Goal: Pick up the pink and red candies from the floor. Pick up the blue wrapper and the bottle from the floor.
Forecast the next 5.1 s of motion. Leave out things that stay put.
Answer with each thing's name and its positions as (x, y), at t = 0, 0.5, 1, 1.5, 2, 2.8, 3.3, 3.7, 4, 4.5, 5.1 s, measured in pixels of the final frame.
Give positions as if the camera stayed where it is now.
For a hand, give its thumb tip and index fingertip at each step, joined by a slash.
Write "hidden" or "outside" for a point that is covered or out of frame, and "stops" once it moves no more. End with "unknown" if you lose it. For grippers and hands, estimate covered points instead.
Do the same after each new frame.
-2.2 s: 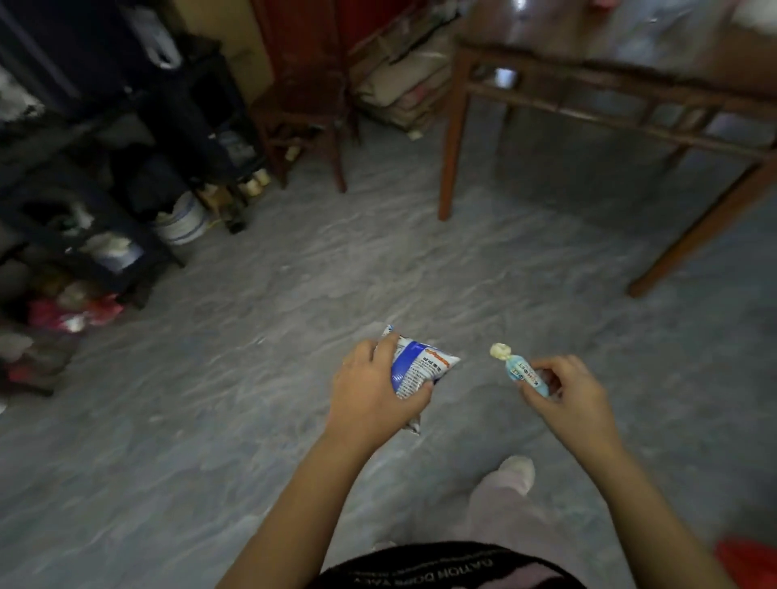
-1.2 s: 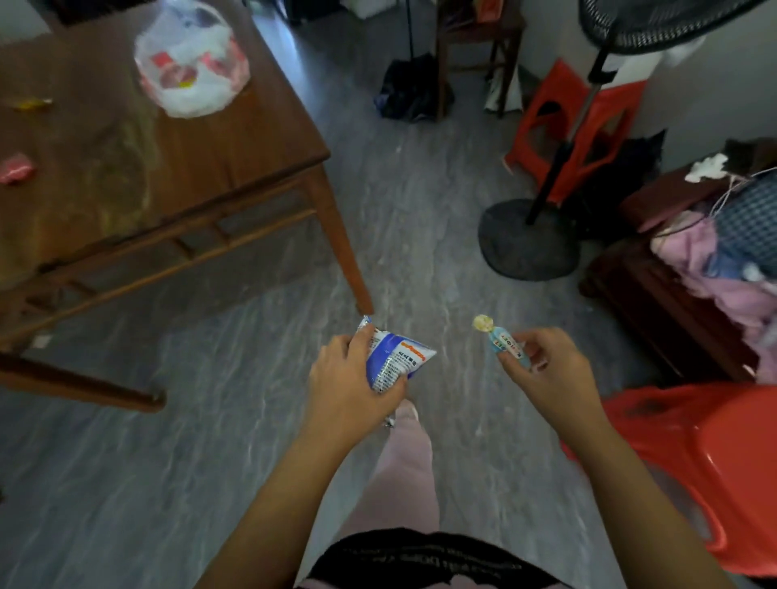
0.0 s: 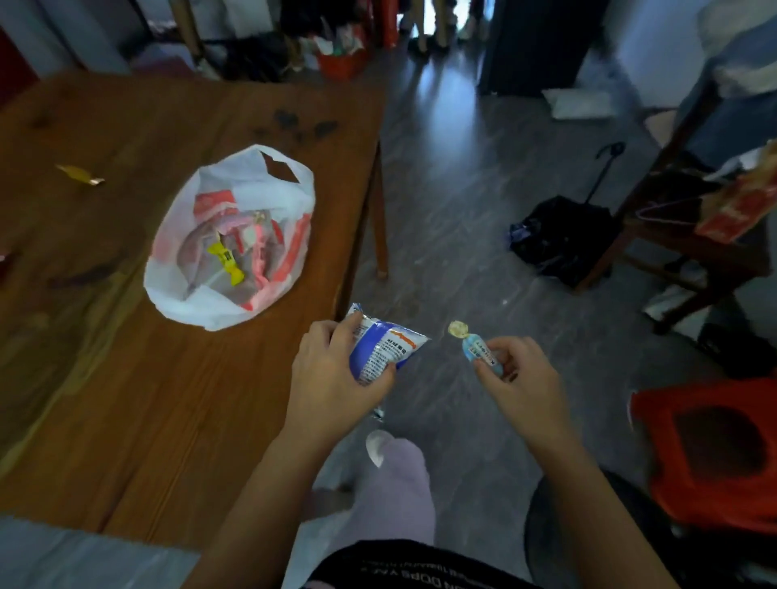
blue and white snack packet: (381, 347) (251, 224) (197, 198) (213, 203) (194, 209) (181, 219) hidden hidden hidden hidden hidden
light blue wrapped candy: (481, 352) (321, 207) (241, 186) (239, 171) (241, 163) (245, 182) hidden hidden hidden hidden hidden
left hand: (392, 366)/(357, 309) (277, 247)/(227, 226) (225, 222)/(177, 227) (239, 230)/(192, 220) (214, 235)/(165, 226) (251, 418)/(231, 458) outside outside outside unknown
right hand: (477, 361)/(482, 351) (330, 229)/(326, 218) (247, 203)/(248, 196) (245, 187)/(237, 181) (243, 190)/(231, 185) (212, 343)/(195, 361) outside outside outside unknown

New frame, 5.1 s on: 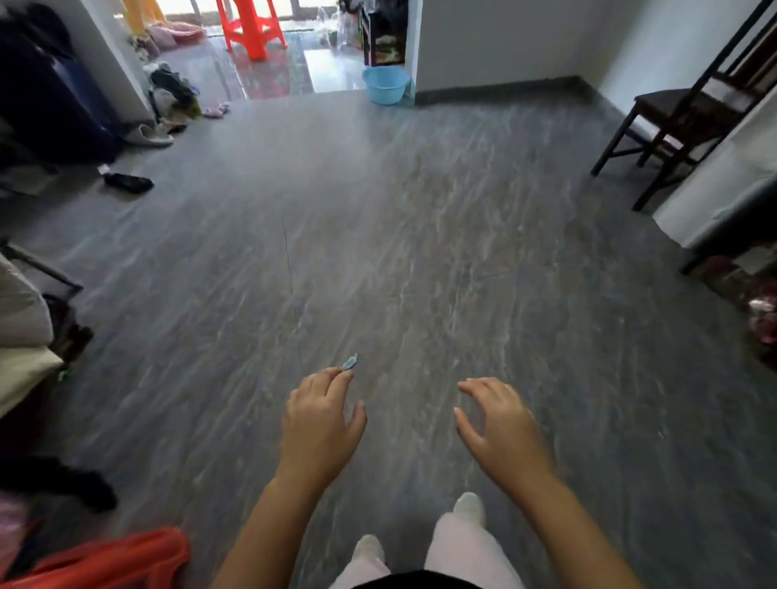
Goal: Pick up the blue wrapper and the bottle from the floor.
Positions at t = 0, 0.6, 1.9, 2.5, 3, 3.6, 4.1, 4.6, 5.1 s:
light blue wrapped candy: (350, 362) (350, 362) (350, 362) (347, 368) (354, 367) (361, 363) (361, 331) (405, 266) (423, 260)
white cylindrical bottle: (336, 419) (336, 419) (336, 419) (336, 419) (334, 421) (344, 413) (334, 381) (379, 321) (418, 332)
left hand: (361, 403)/(347, 385) (352, 318)/(335, 324) (348, 401)/(341, 406) (346, 415)/(340, 421) (343, 415)/(327, 419) (352, 413)/(338, 415) (344, 383)/(327, 385) (398, 316)/(374, 330) (449, 325)/(413, 349)
right hand: (456, 409)/(456, 397) (413, 266)/(408, 257) (364, 365)/(357, 361) (350, 369)/(345, 364) (355, 370)/(349, 367) (361, 367)/(356, 363) (360, 335)/(353, 330) (407, 269)/(398, 262) (430, 263)/(418, 257)

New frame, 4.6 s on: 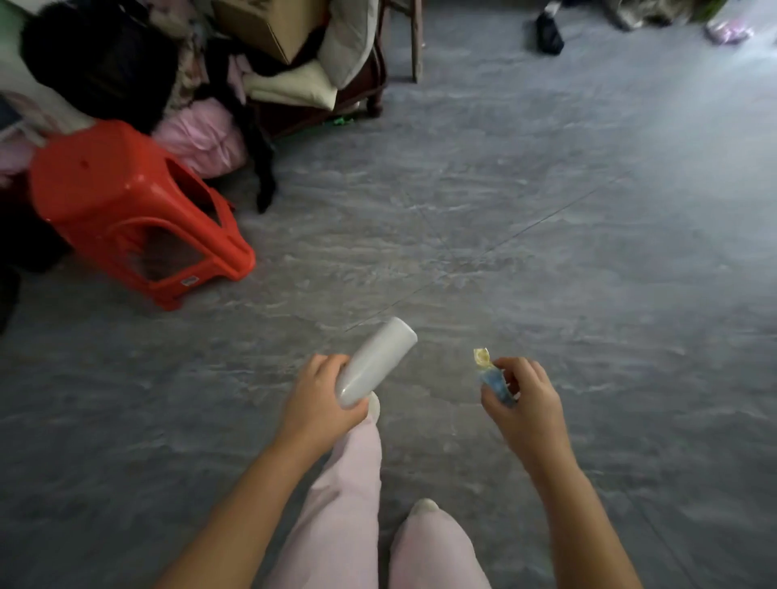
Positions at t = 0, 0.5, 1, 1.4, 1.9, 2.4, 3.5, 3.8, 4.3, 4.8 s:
light blue wrapped candy: (497, 383) (389, 433) outside outside outside outside outside outside hidden outside
white cylindrical bottle: (367, 370) (180, 482) outside outside outside outside outside hidden hidden hidden
left hand: (367, 399)/(352, 368) (183, 538)/(167, 458) outside outside outside outside outside unknown
right hand: (484, 389)/(490, 369) (369, 452)/(362, 418) outside outside outside outside outside outside unknown

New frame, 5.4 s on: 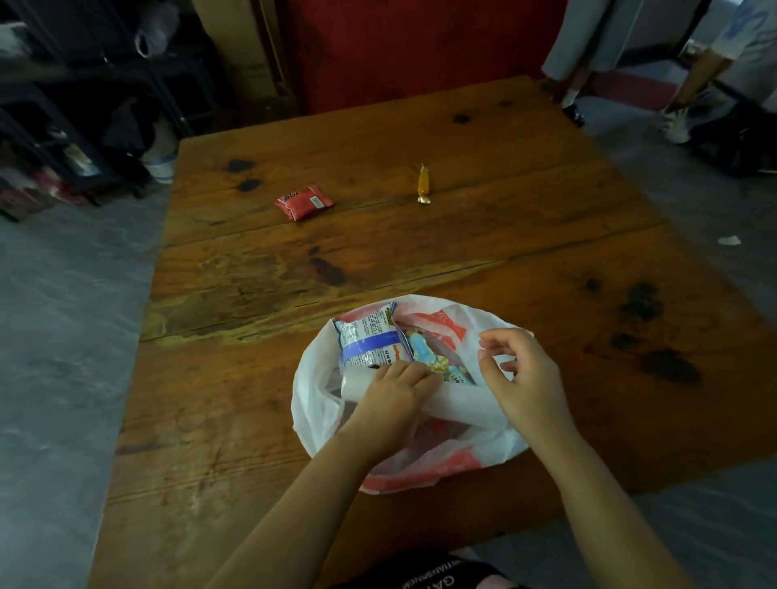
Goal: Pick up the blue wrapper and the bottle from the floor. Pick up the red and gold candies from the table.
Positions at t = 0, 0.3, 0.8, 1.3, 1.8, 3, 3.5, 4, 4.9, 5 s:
white cylindrical bottle: (419, 396) (393, 402) (388, 407) (394, 411) stops
left hand: (425, 416)/(437, 376) (393, 407)/(410, 368) (367, 420)/(359, 375) (145, 569)/(132, 549) outside outside outside/(26, 209) (145, 153)/(168, 154) (283, 143)/(298, 143) (303, 151)/(316, 147)
right hand: (478, 351)/(476, 334) (462, 356)/(462, 340) (432, 366)/(432, 341) (273, 445)/(262, 409) outside outside (58, 236)/(76, 226) (203, 189)/(223, 181) (293, 190)/(324, 194) (301, 190)/(330, 195)

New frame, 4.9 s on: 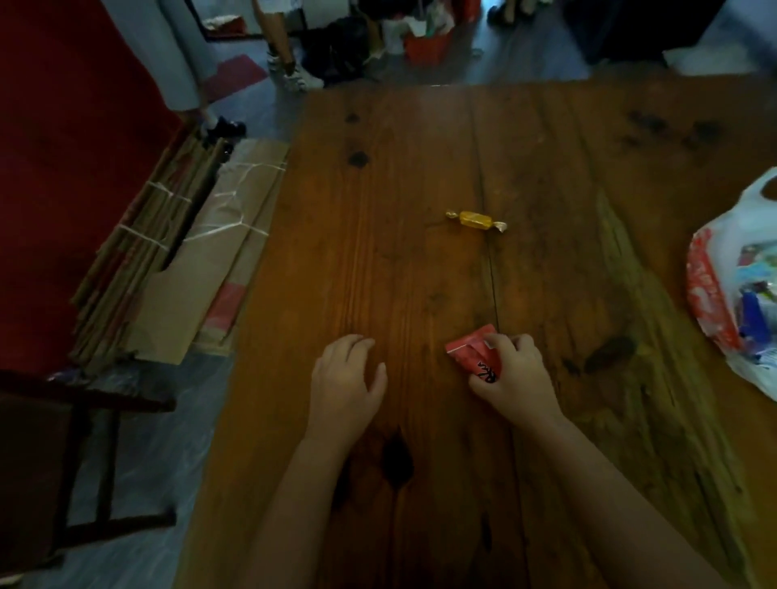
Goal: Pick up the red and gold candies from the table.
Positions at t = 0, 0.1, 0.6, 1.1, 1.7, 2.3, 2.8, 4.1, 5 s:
red snack packet: (478, 356) (494, 342) (560, 274) (555, 298) (567, 448) outside outside outside outside
gold wrapped candy: (476, 221) (476, 221) (476, 221) (479, 253) (433, 430) outside outside outside outside
left hand: (382, 363)/(371, 345) (404, 338)/(392, 319) (488, 232)/(485, 203) (480, 257)/(481, 240) (438, 441)/(439, 414) outside outside outside outside
right hand: (465, 374)/(489, 328) (481, 357)/(505, 317) (548, 278)/(579, 248) (544, 302)/(571, 269) (560, 476)/(574, 414) outside outside outside outside

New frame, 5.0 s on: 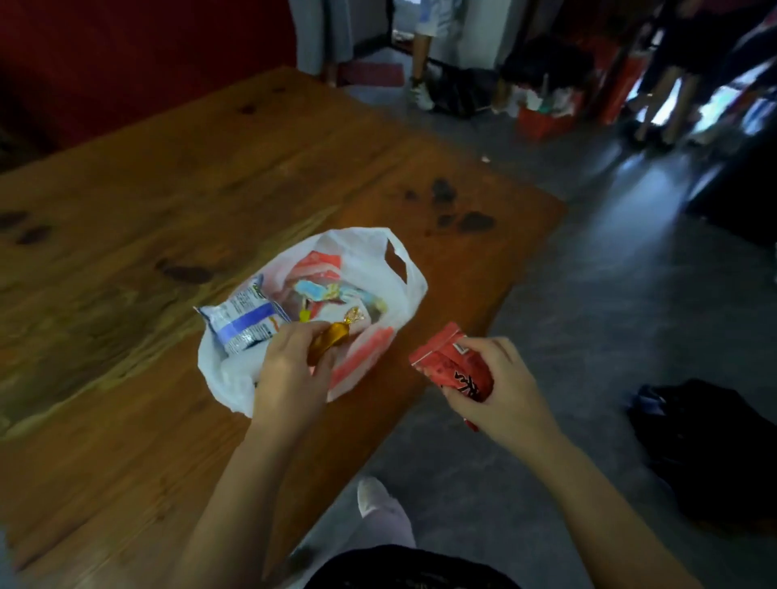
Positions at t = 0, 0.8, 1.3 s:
red snack packet: (454, 367) (300, 288) (287, 265)
gold wrapped candy: (329, 338) (227, 344) (259, 329)
left hand: (335, 347)/(328, 323) (238, 355)/(219, 332) (268, 336)/(248, 318)
right hand: (442, 390)/(454, 339) (302, 299)/(291, 270) (288, 269)/(276, 254)

